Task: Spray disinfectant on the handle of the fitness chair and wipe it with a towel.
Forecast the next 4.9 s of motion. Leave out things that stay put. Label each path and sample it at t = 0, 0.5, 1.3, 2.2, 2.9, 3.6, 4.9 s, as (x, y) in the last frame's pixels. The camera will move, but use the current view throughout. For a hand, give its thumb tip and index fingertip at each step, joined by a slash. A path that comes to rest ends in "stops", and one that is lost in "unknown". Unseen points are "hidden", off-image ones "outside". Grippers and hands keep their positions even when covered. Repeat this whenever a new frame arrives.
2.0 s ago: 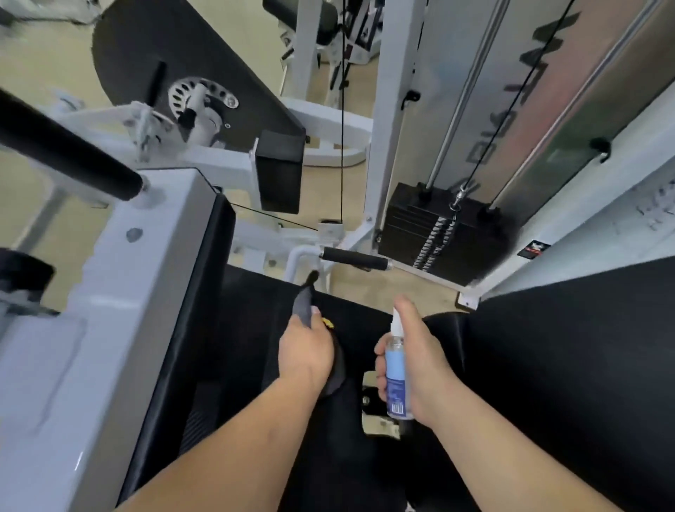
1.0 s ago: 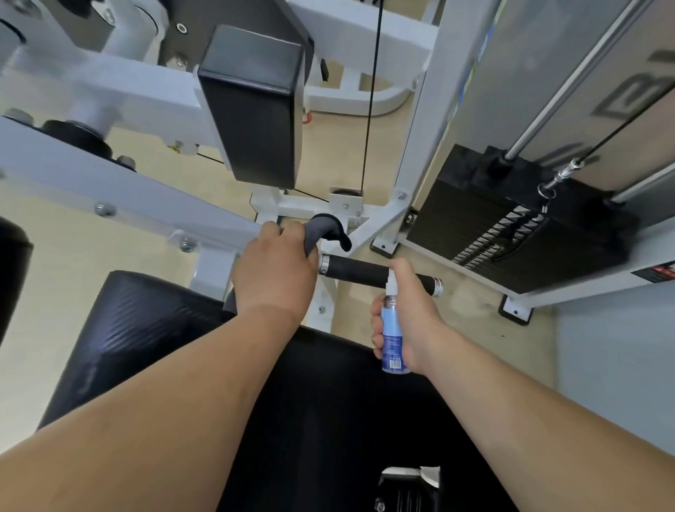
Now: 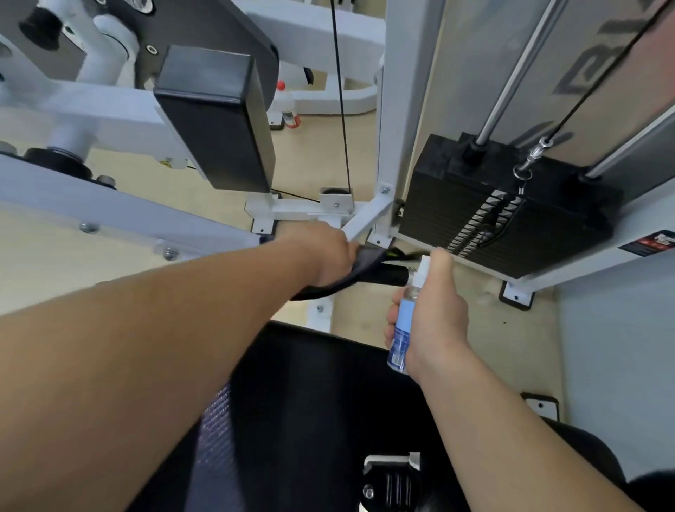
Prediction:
small spray bottle with blue label: (407, 320) (411, 328) (397, 328) (356, 374) hidden outside hidden
gray and yellow towel: (356, 268) (345, 239) (368, 276) (328, 306) hidden hidden outside
left hand: (358, 251)/(341, 255) (422, 268)/(392, 270) (330, 274)/(380, 252) (294, 325)/(304, 318) unknown
right hand: (430, 255)/(401, 292) (436, 266)/(407, 298) (418, 261)/(388, 300) (372, 277)/(342, 338) unknown

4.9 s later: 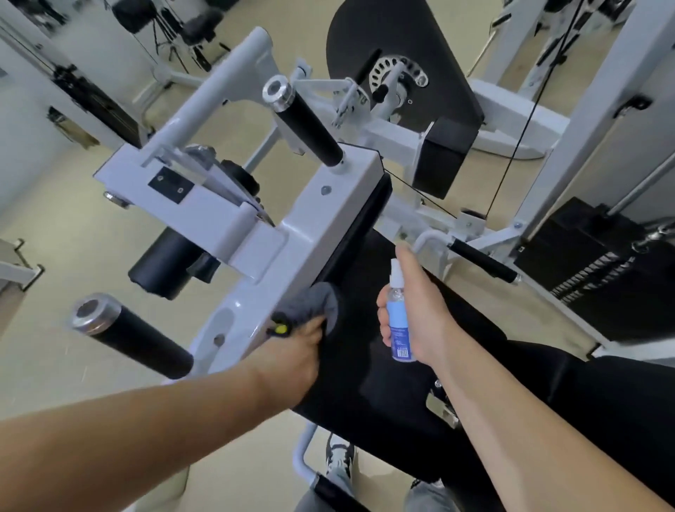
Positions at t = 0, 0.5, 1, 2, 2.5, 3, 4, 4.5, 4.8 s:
small spray bottle with blue label: (399, 316) (358, 376) (272, 453) (261, 448) (275, 457) (310, 437) (387, 346) (414, 315) (417, 346)
gray and yellow towel: (308, 308) (305, 286) (199, 434) (199, 433) (219, 441) (273, 405) (317, 344) (382, 165) (367, 236)
left hand: (284, 359)/(285, 349) (320, 337)/(328, 314) (231, 502)/(192, 504) (242, 481)/(221, 484) (250, 476)/(240, 480) (235, 382)/(253, 361) (299, 352)/(296, 330) (386, 214)/(386, 171) (362, 292)/(354, 272)
right hand: (396, 248)/(392, 305) (358, 303)/(347, 362) (268, 382)/(267, 442) (259, 381)/(257, 443) (274, 384)/(273, 446) (308, 367)/(303, 420) (379, 280)/(374, 333) (414, 252)/(404, 300) (413, 283)/(407, 332)

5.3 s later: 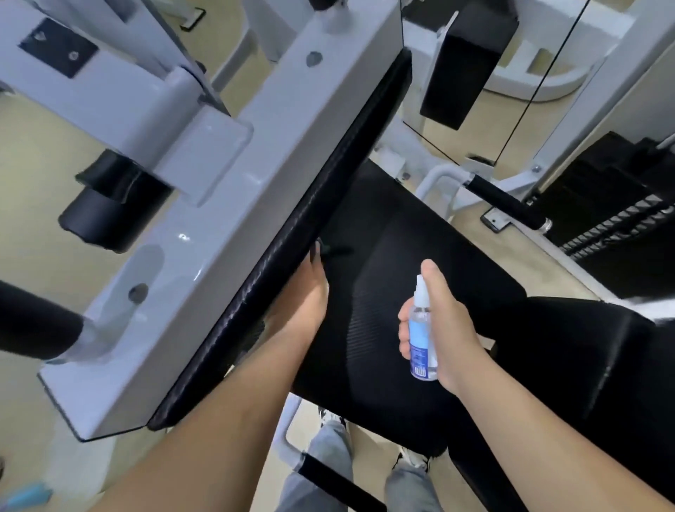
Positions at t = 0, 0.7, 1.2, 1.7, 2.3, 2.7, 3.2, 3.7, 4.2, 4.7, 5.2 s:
small spray bottle with blue label: (422, 334) (406, 352) (380, 418) outside outside outside outside outside outside outside outside
gray and yellow towel: (316, 251) (314, 327) (342, 367) (211, 452) (76, 494) outside outside outside outside outside (10, 325)
left hand: (317, 250)/(308, 242) (314, 369)/(330, 338) (339, 418)/(348, 413) (212, 391)/(213, 415) outside/(38, 365) outside outside outside (12, 386)/(26, 330) outside (23, 335)/(37, 348)
right hand: (420, 265)/(409, 321) (405, 287)/(395, 337) (390, 347)/(368, 401) (306, 453)/outside outside outside outside outside outside outside outside

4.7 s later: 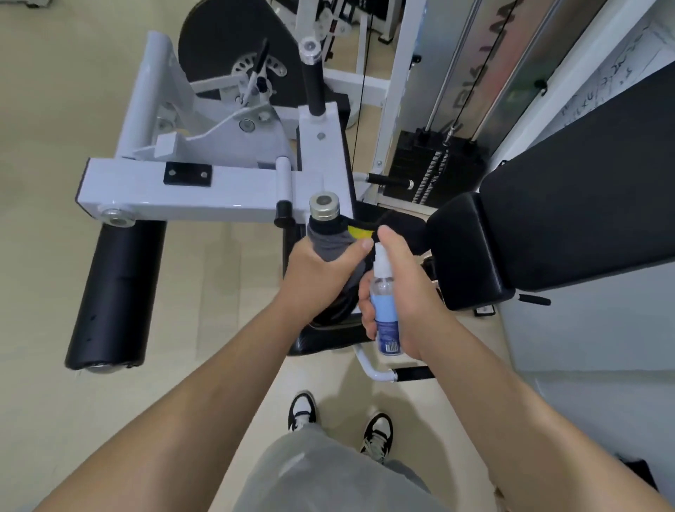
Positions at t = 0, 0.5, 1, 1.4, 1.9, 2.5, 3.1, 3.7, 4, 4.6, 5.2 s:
small spray bottle with blue label: (385, 306) (384, 300) (363, 156) (322, 121) (320, 133) (318, 115) (311, 109) (310, 98) (327, 111) (336, 108) (323, 101)
gray and yellow towel: (340, 259) (337, 260) (248, 147) (238, 36) (291, 82) (292, 73) (280, 87) (281, 94) (297, 108) (315, 105) (314, 114)
left hand: (367, 238)/(362, 250) (361, 244)/(353, 260) (209, 48)/(223, 95) outside (283, 93)/(313, 88) (287, 94)/(307, 78) (276, 91)/(291, 90) (277, 97)/(298, 89) (298, 113)/(328, 57) (329, 97)/(329, 93) (329, 112)/(319, 105)
right hand: (373, 230)/(367, 298) (366, 226)/(365, 286) (342, 83)/(347, 149) (315, 65)/(312, 112) (322, 91)/(311, 120) (322, 74)/(307, 104) (292, 89)/(310, 125) (289, 83)/(314, 114) (306, 91)/(329, 129) (309, 79)/(333, 133) (292, 76)/(325, 128)

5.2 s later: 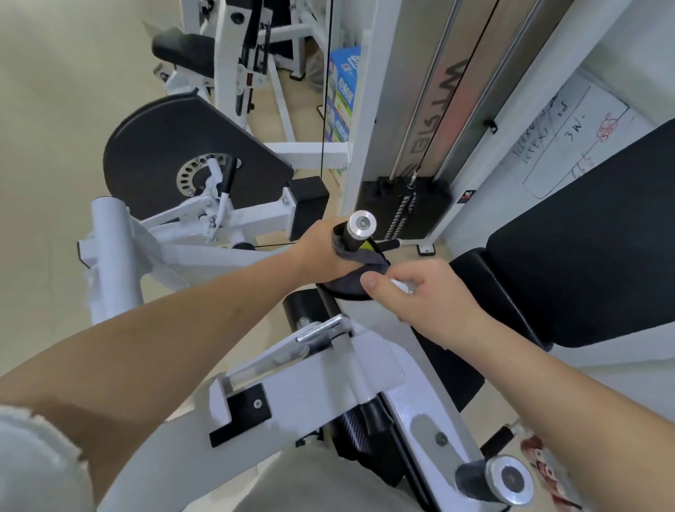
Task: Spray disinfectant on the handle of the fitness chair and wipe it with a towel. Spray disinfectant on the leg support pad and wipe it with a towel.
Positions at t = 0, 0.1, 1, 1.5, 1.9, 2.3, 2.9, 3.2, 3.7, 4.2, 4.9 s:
small spray bottle with blue label: (402, 286) (408, 280) outside outside outside outside (34, 496) (25, 504) outside outside outside
gray and yellow towel: (356, 266) (355, 268) outside outside outside outside outside outside (101, 414) (117, 443) outside
left hand: (376, 262)/(357, 253) (380, 257)/(365, 246) outside/(17, 404) outside outside (37, 442)/(36, 427) (16, 409)/(8, 410) (21, 383)/(16, 378) (98, 427)/(127, 393) (87, 482)/(126, 455) outside
right hand: (364, 273)/(401, 305) (370, 266)/(402, 301) outside outside outside (67, 458)/outside (70, 443)/(47, 471) (82, 447)/(31, 490) (75, 501)/outside outside outside

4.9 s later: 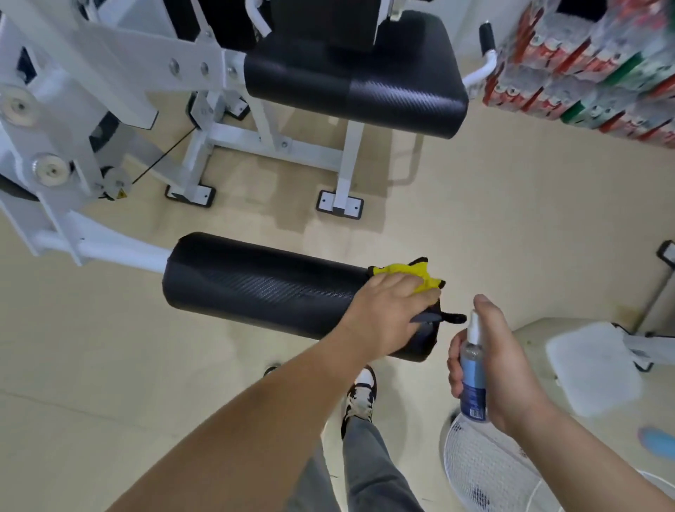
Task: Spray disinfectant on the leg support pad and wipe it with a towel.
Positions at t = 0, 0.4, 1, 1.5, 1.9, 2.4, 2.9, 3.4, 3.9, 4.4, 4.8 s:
small spray bottle with blue label: (474, 371) (381, 364) (389, 338) (308, 344) (308, 340) (363, 337) (373, 323) (444, 369) (425, 368) (347, 353) (329, 344)
gray and yellow towel: (411, 283) (213, 251) (312, 222) (230, 248) (237, 250) (348, 276) (315, 273) (438, 287) (352, 257) (246, 221) (240, 241)
left hand: (418, 315)/(423, 297) (240, 286)/(234, 266) (300, 225)/(296, 225) (232, 264)/(230, 241) (229, 261)/(231, 235) (341, 314)/(350, 298) (309, 319)/(323, 307) (427, 330)/(435, 317) (347, 293)/(353, 275) (235, 230)/(241, 218) (264, 287)/(269, 263)
right hand: (473, 300)/(454, 360) (371, 291)/(365, 358) (356, 310)/(369, 326) (292, 279)/(294, 337) (297, 280)/(297, 331) (356, 270)/(352, 330) (364, 263)/(360, 322) (445, 300)/(430, 373) (416, 300)/(405, 367) (334, 288)/(335, 357) (316, 281)/(317, 344)

